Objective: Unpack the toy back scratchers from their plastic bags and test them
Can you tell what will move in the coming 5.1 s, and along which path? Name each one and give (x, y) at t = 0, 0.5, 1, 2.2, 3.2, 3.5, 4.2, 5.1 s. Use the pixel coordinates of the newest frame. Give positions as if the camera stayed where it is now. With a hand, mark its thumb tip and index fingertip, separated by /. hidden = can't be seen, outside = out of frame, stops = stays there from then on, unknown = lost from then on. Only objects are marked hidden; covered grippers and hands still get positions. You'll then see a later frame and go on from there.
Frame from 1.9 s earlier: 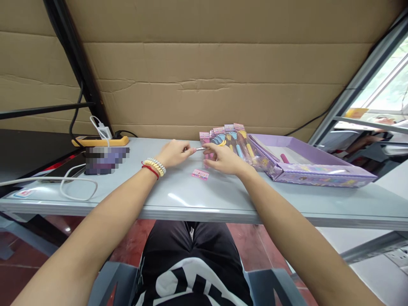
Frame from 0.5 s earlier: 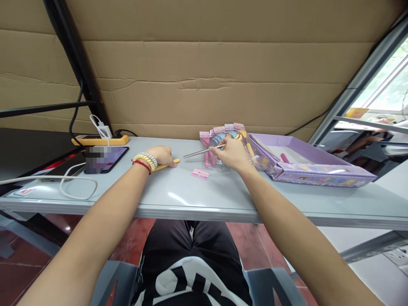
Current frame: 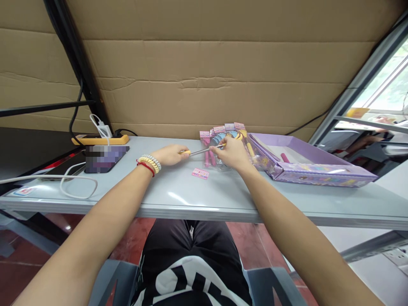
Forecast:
yellow telescopic back scratcher: (200, 150) (200, 149) (201, 147) (202, 147) (202, 149) (203, 151) (205, 142) (212, 143)
left hand: (189, 154)/(187, 158) (190, 152)/(174, 159) (187, 150)/(184, 155) (191, 152)/(186, 157) (191, 153)/(185, 160) (191, 155)/(185, 161) (191, 149)/(184, 156) (191, 151)/(176, 155)

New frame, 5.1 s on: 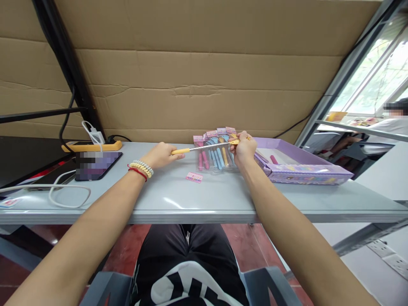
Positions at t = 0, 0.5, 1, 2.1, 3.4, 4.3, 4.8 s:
yellow telescopic back scratcher: (205, 147) (212, 150) (217, 151) (203, 153) (214, 161) (209, 163) (209, 165)
left hand: (185, 156)/(171, 160) (195, 160)/(182, 166) (202, 160)/(193, 170) (211, 188)/(206, 187) (208, 189)/(213, 190) stops
right hand: (243, 129)/(238, 135) (243, 130)/(236, 135) (241, 131)/(236, 137) (196, 91)/(203, 117) (215, 95)/(218, 126) (204, 107)/(211, 134) (208, 111)/(212, 137)

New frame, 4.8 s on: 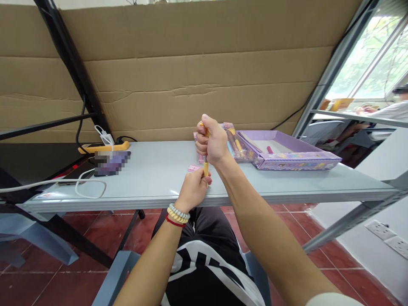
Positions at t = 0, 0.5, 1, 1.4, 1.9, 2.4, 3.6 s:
yellow telescopic back scratcher: (206, 156) (209, 156) (209, 157) (209, 157) (215, 156) (208, 156) (172, 146)
left hand: (206, 178)/(211, 180) (206, 178)/(212, 179) (207, 178)/(212, 179) (208, 177)/(213, 179) (208, 176)/(213, 180) (204, 176)/(206, 179) (172, 148)/(172, 152)
right hand: (201, 110)/(206, 131) (208, 110)/(210, 133) (211, 111)/(211, 135) (212, 112)/(212, 136) (229, 109)/(222, 135) (226, 125)/(219, 133) (222, 143)/(220, 143)

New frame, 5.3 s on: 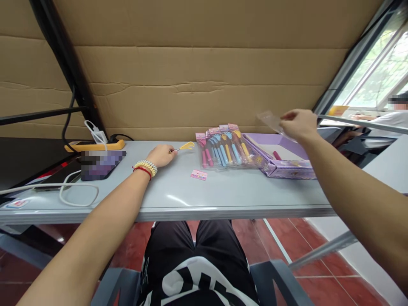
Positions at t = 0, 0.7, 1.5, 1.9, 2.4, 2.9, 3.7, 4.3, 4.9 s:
yellow telescopic back scratcher: (175, 150) (155, 138) (189, 148) (198, 145) (218, 145) (201, 158) (206, 147) (207, 139) (207, 149)
clear plastic bag: hidden (179, 133) (179, 158) (177, 159) (172, 161) (173, 160) (160, 148) (157, 156) (153, 158)
left hand: (175, 153)/(174, 155) (158, 138)/(157, 142) (190, 150)/(191, 151) (199, 151)/(199, 155) (171, 157)/(173, 155) (182, 165)/(174, 159) (185, 164)/(187, 149) (179, 157)/(178, 146) (179, 157)/(177, 145)

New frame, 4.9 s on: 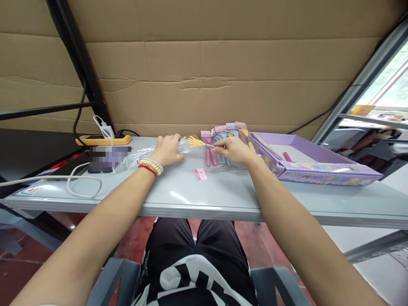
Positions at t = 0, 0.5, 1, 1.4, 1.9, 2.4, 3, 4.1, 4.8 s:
yellow telescopic back scratcher: (211, 146) (213, 149) (210, 152) (203, 155) (201, 157) (203, 152) (208, 151) (204, 149) (200, 153)
clear plastic bag: (156, 153) (160, 153) (160, 153) (162, 150) (167, 152) (166, 152) (167, 151) (170, 144) (171, 148)
left hand: (183, 154)/(181, 142) (184, 157)/(184, 146) (184, 159)/(186, 149) (185, 159)/(187, 153) (187, 158)/(190, 152) (185, 162)/(183, 136) (173, 148)/(174, 152) (173, 139)/(176, 141) (173, 143)/(175, 144)
right hand: (214, 150)/(217, 156) (218, 153)/(217, 157) (213, 156)/(214, 163) (205, 159)/(208, 165) (198, 161)/(198, 146) (205, 155)/(207, 159) (208, 153)/(206, 146) (212, 153)/(208, 148) (212, 155)/(213, 152)

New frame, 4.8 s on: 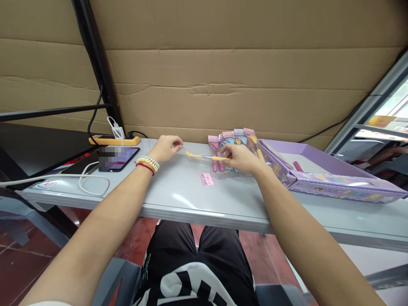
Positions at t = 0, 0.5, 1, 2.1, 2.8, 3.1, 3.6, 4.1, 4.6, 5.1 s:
yellow telescopic back scratcher: (207, 157) (204, 160) (204, 160) (205, 163) (195, 165) (196, 165) (194, 159) (191, 158) (185, 154) (181, 157)
clear plastic bag: (178, 151) (180, 156) (180, 158) (176, 161) (171, 162) (172, 162) (170, 157) (170, 155) (170, 152) (174, 155)
left hand: (181, 146)/(182, 147) (182, 152)/(184, 154) (181, 153)/(181, 155) (169, 166)/(178, 157) (172, 160)/(178, 156) (181, 168)/(185, 154) (183, 165)/(190, 160) (190, 160)/(194, 160) (186, 156)/(191, 153) (195, 163)/(199, 161)
right hand: (220, 161)/(221, 158) (219, 162)/(216, 159) (217, 160)/(219, 155) (221, 168)/(220, 167) (211, 172)/(211, 170) (211, 170)/(210, 169) (210, 163)/(209, 162) (210, 162)/(206, 151) (216, 161)/(215, 151) (206, 169)/(206, 157)

